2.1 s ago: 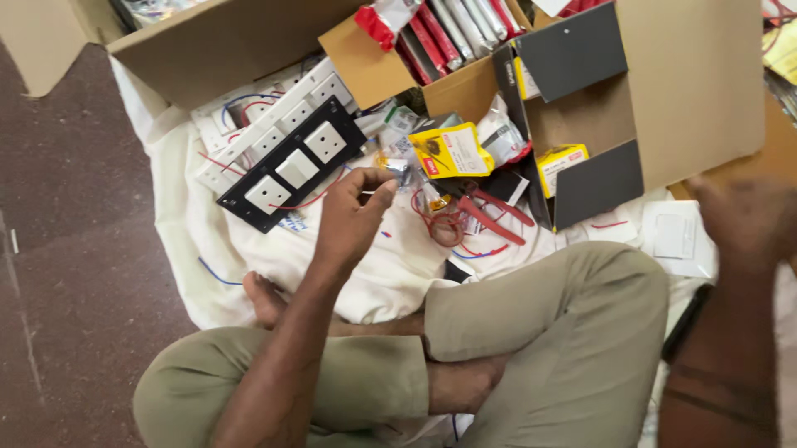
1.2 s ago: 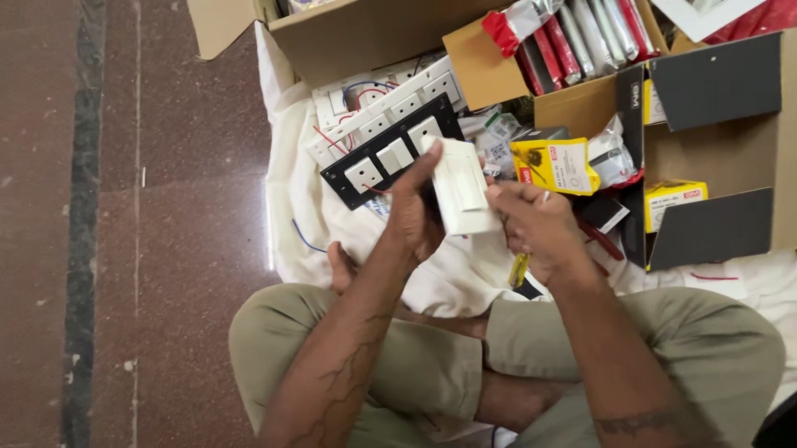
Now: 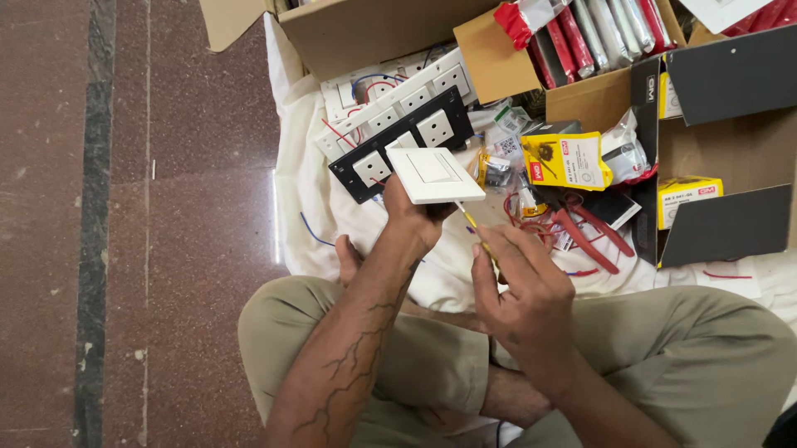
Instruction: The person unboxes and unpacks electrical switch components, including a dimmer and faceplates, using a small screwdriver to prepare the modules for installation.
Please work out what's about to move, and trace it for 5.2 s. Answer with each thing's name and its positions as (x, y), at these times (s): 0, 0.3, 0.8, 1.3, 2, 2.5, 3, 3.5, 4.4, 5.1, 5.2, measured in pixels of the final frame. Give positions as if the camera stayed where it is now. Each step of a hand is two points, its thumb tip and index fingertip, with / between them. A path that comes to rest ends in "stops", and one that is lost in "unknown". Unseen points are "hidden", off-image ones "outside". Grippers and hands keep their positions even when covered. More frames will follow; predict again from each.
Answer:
white switch mounting plate: (435, 177) (437, 177) (440, 176) (439, 183) (448, 181) (405, 154) (420, 158) (426, 161) (457, 160) (507, 172) (499, 177)
white square cover frame: (435, 173) (437, 173) (441, 175) (441, 181) (476, 169) (476, 169) (476, 169) (472, 176) (698, 244) stops
wide white switch module with black back: (432, 168) (435, 168) (440, 169) (439, 176) (452, 177) (409, 148) (424, 154) (430, 157) (458, 158) (505, 173) (497, 178)
small yellow screwdriver: (481, 239) (479, 238) (478, 224) (473, 218) (625, 181) (613, 178) (539, 177) (489, 176) (707, 176) (572, 180) (560, 185)
opened yellow product box: (565, 161) (565, 161) (565, 161) (565, 161) (565, 161) (533, 171) hidden hidden hidden hidden hidden
left hand: (415, 160)/(432, 158) (412, 156)/(433, 156) (402, 153)/(434, 158) (410, 169)/(432, 172) (405, 150)/(441, 158) (345, 142)/(382, 123) (359, 139)/(401, 125) (365, 140)/(409, 131) (407, 120)/(459, 123) (419, 126)/(481, 145) (451, 131)/(484, 150)
right hand: (478, 254)/(481, 230) (477, 252)/(484, 231) (475, 251)/(481, 232) (472, 245)/(479, 226) (572, 173)/(599, 151) (570, 174)/(594, 160) (493, 173)/(523, 160) (491, 186)/(509, 154) (703, 204)/(715, 183) (545, 192)/(538, 183) (536, 193)/(529, 185)

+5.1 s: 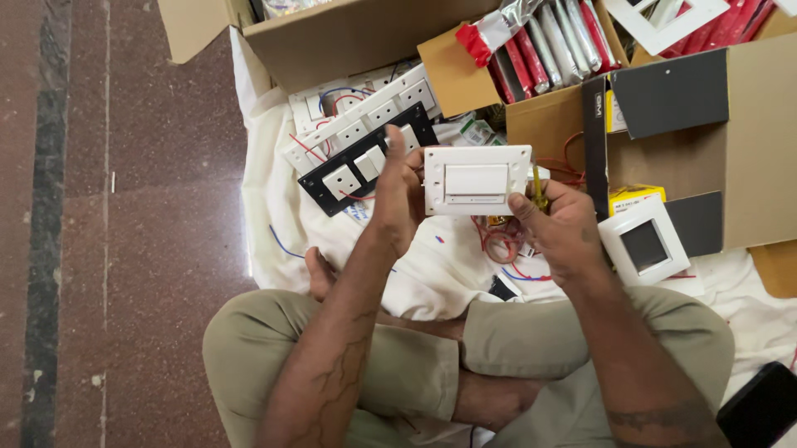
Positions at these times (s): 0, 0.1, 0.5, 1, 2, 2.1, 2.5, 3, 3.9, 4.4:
white switch mounting plate: (477, 180) (470, 185) (452, 181) (447, 186) (459, 190) (458, 189) (454, 200) (452, 194) (451, 210) (453, 192)
wide white switch module with black back: (476, 182) (468, 186) (453, 182) (448, 191) (461, 195) (461, 194) (454, 204) (453, 193) (451, 209) (455, 178)
small yellow screwdriver: (537, 187) (526, 192) (522, 188) (485, 205) (487, 196) (485, 197) (478, 205) (529, 200) (468, 225) (508, 216)
left hand: (393, 137)/(452, 156) (424, 142)/(455, 160) (432, 142)/(447, 167) (451, 157)/(437, 180) (456, 153)/(449, 172) (457, 155)/(449, 176) (456, 164)/(433, 188) (427, 156)/(431, 176) (436, 171)/(430, 188) (418, 150)/(431, 181)
right hand: (512, 199)/(506, 190) (505, 200)/(498, 193) (517, 197)/(518, 174) (475, 214)/(482, 199) (485, 208)/(492, 198) (484, 212)/(491, 201) (480, 221)/(486, 211) (513, 209)/(519, 200) (458, 236)/(465, 228) (470, 224)/(487, 201)

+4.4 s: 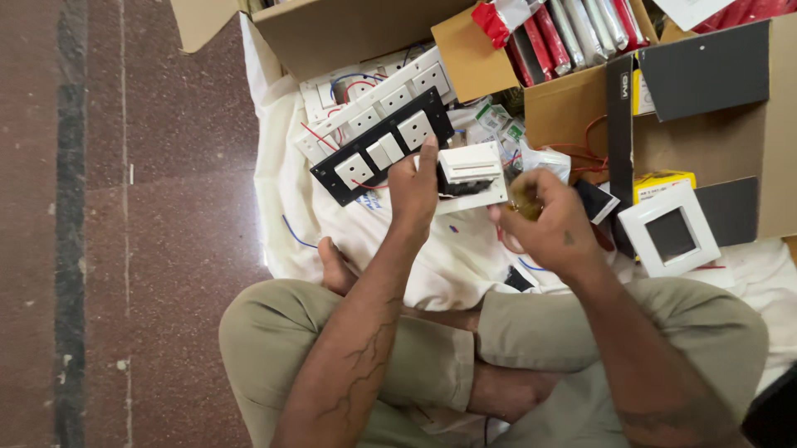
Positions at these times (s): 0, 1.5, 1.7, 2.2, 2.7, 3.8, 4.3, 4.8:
white switch mounting plate: (466, 182) (440, 142) (441, 146) (472, 148) (496, 151) (512, 158) stops
wide white switch module with black back: (468, 168) (437, 268) stops
small yellow screwdriver: (523, 205) (594, 171) (672, 181) (640, 160) (540, 176) (554, 165) (528, 174) (573, 162)
black and white rotary dimmer: (595, 202) (586, 191) (626, 192) (593, 166) (530, 158) (517, 160) (503, 166) (496, 163)
left hand: (430, 140)/(444, 171) (416, 131)/(422, 127) (418, 132)/(427, 127) (444, 140)/(459, 125) (467, 144)/(482, 128) (489, 162)/(493, 140) (478, 156)/(474, 130) (471, 152)/(487, 140)
right hand: (485, 214)/(502, 191) (594, 213)/(614, 196) (618, 205)/(641, 178) (597, 175)/(605, 151) (519, 173)/(547, 152) (491, 182)/(540, 140) (478, 193)/(527, 144) (515, 173)/(532, 148)

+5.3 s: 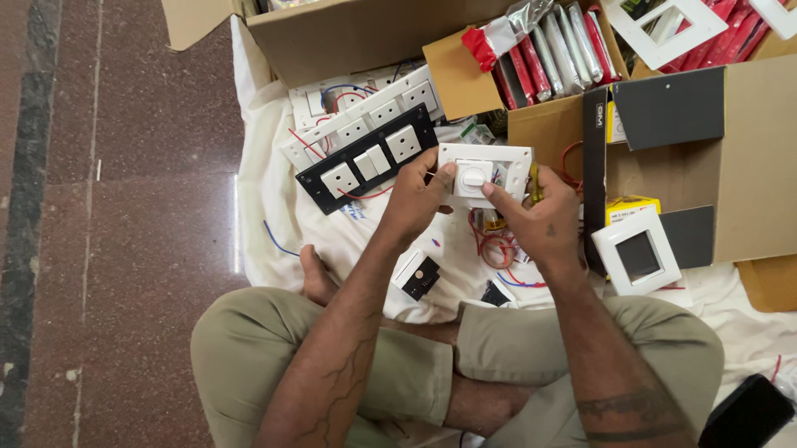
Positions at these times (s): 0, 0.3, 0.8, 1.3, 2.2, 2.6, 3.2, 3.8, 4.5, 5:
white switch mounting plate: (484, 175) (483, 178) (477, 167) (482, 163) (499, 172) (481, 172) (463, 167) (476, 184) stops
small yellow screwdriver: (534, 184) (536, 190) (518, 188) (497, 201) (526, 179) (512, 200) (522, 185) (484, 189) (532, 188) (533, 182)
black and white rotary dimmer: (473, 178) (477, 181) (489, 176) (484, 173) (498, 177) (489, 180) (477, 181) (473, 191) stops
left hand: (452, 165)/(459, 157) (457, 170)/(464, 167) (449, 163)/(452, 161) (453, 164)/(456, 160) (465, 174)/(470, 168) (455, 163)/(460, 171) (444, 154)/(438, 169) (451, 160)/(447, 158) (447, 161)/(453, 162) (447, 163)/(455, 166)
right hand: (487, 188)/(505, 176) (479, 188)/(522, 157) (478, 195)/(510, 167) (487, 200)/(493, 154) (486, 188)/(517, 189) (471, 197)/(505, 188) (471, 199)/(497, 177) (469, 218)/(474, 175) (466, 209)/(527, 146) (482, 191)/(525, 139)

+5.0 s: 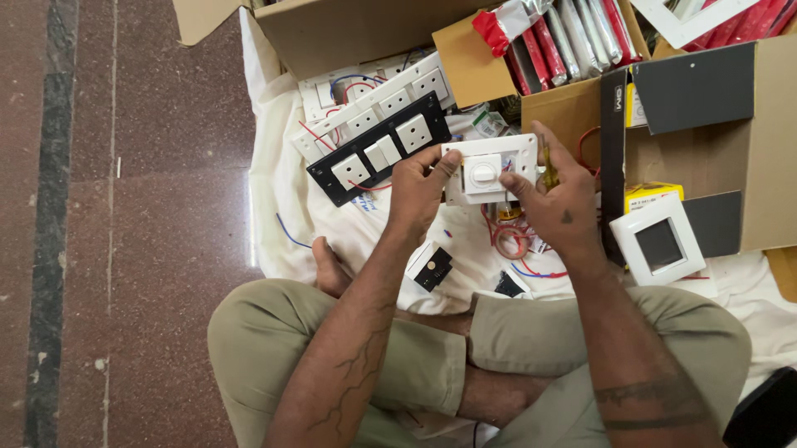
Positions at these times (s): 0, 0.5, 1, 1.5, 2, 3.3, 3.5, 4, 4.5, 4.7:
white switch mounting plate: (489, 169) (503, 183) (495, 172) (494, 160) (490, 168) (525, 158) (525, 156) (518, 166) (526, 163) (527, 164)
small yellow screwdriver: (548, 169) (564, 164) (536, 169) (539, 171) (534, 170) (536, 179) (538, 179) (518, 181) (524, 182) (527, 184)
black and white rotary dimmer: (482, 174) (493, 186) (485, 176) (485, 160) (487, 172) (519, 165) (519, 163) (511, 174) (515, 173) (517, 173)
left hand: (458, 152)/(467, 155) (479, 178)/(482, 160) (481, 192)/(460, 166) (479, 181)/(461, 162) (477, 186)/(449, 178) (486, 190)/(488, 138) (485, 190)/(485, 136) (487, 200)/(490, 142) (494, 190)/(485, 138) (492, 194)/(479, 140)
right hand: (495, 180)/(540, 124) (509, 167)/(542, 151) (491, 190)/(531, 133) (492, 185)/(532, 131) (494, 192)/(531, 143) (494, 181)/(533, 172) (494, 179)/(534, 169) (487, 179)/(525, 180) (491, 176)/(532, 187) (492, 176)/(531, 186)

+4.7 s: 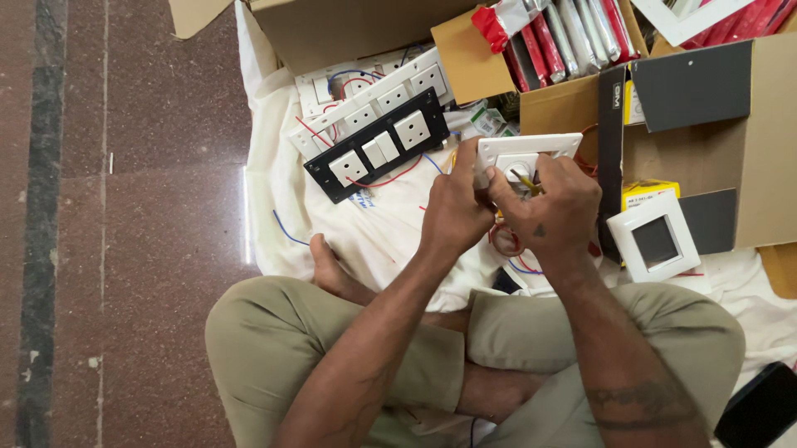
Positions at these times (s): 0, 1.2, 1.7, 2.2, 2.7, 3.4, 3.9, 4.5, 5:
white switch mounting plate: (527, 162) (463, 151) (469, 154) (486, 166) (475, 168) (493, 174) (478, 164) (486, 164) (479, 164)
small yellow screwdriver: (527, 182) (500, 203) (501, 200) (497, 195) (511, 191) (551, 168) (525, 178) (523, 170) (517, 168)
black and white rotary dimmer: (517, 171) (475, 178) (479, 167) (481, 176) (473, 175) (481, 178) (471, 167) (477, 169) (470, 167)
left hand: (492, 192)/(479, 137) (435, 133)/(456, 153) (443, 137)/(467, 151) (451, 144)/(473, 133) (456, 144)/(476, 138) (473, 159)/(475, 151) (460, 151)/(460, 142) (470, 184)/(457, 159) (466, 184)/(451, 163)
right hand: (491, 174)/(531, 183) (458, 198)/(492, 176) (463, 183)/(498, 163) (464, 187)/(496, 169) (465, 189)/(498, 159) (494, 169)/(504, 165) (486, 184)/(498, 166) (492, 185)/(510, 167) (487, 183)/(508, 168)

